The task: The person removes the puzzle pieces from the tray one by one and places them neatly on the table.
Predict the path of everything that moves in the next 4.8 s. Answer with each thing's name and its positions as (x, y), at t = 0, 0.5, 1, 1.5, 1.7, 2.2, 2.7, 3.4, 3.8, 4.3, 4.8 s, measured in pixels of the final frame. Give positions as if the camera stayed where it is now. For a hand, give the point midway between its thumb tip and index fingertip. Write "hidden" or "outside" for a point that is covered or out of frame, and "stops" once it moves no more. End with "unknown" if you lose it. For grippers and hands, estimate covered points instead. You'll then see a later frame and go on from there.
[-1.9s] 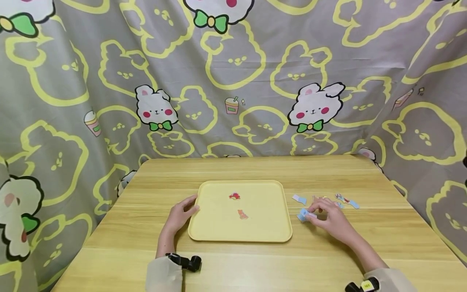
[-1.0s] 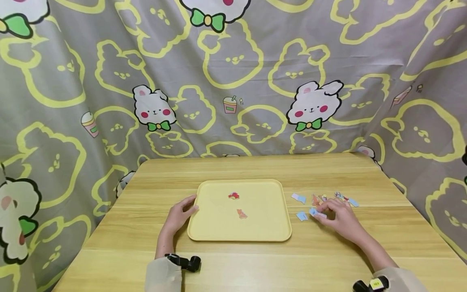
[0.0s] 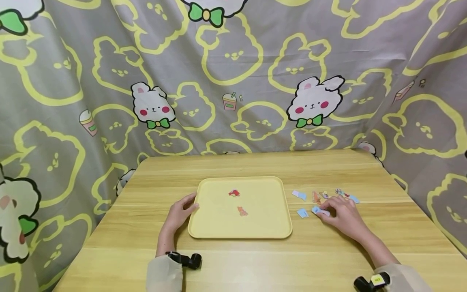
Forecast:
right hand: (321, 214) (321, 215) (321, 215) (320, 215) (318, 214) (309, 212) (298, 211) (272, 209) (261, 209) (248, 212) (240, 213)

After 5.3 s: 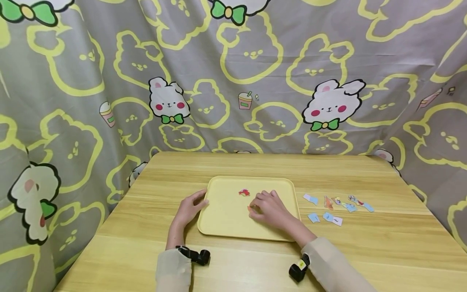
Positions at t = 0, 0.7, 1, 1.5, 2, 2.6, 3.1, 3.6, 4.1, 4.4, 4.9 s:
orange puzzle piece: (251, 210) (252, 209) (251, 207) (256, 205) (264, 204) (274, 202) (283, 203) (298, 205) (311, 207) (320, 208) (331, 210)
right hand: (251, 212) (250, 213) (250, 211) (255, 209) (262, 209) (272, 208) (282, 208) (295, 208) (310, 211) (318, 212) (331, 215)

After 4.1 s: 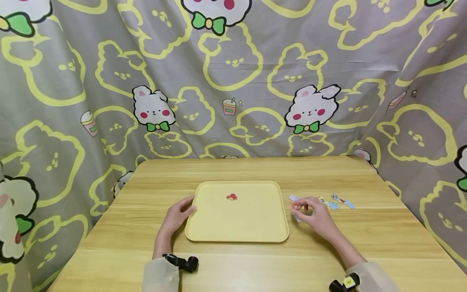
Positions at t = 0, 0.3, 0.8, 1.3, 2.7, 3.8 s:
orange puzzle piece: (296, 207) (305, 208) (314, 209) (322, 211) (337, 216) (338, 216)
right hand: (294, 210) (302, 211) (314, 213) (323, 216) (336, 219) (336, 218)

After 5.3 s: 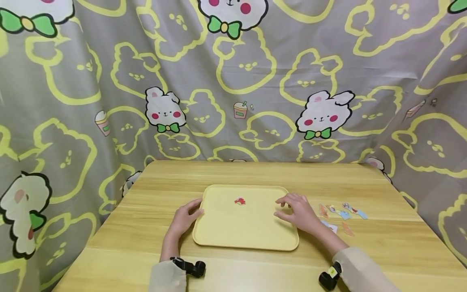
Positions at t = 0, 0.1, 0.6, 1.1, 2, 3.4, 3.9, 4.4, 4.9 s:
red puzzle piece: (240, 201) (240, 201) (240, 201) (240, 201) (240, 201) (239, 202) (239, 196) (245, 196) (252, 199)
right hand: (276, 210) (274, 210) (260, 209) (253, 206) (242, 204) (240, 204) (238, 201) (244, 202) (251, 204)

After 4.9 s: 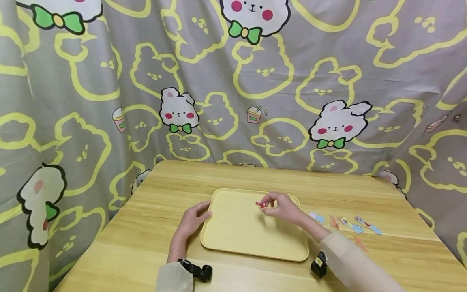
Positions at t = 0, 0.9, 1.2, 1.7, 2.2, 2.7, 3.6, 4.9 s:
red puzzle piece: (262, 204) (280, 207) (287, 210) (299, 215) (312, 219) (329, 221) (354, 228) (379, 240)
right hand: (262, 210) (280, 213) (286, 215) (298, 220) (312, 223) (329, 226) (355, 233) (382, 246)

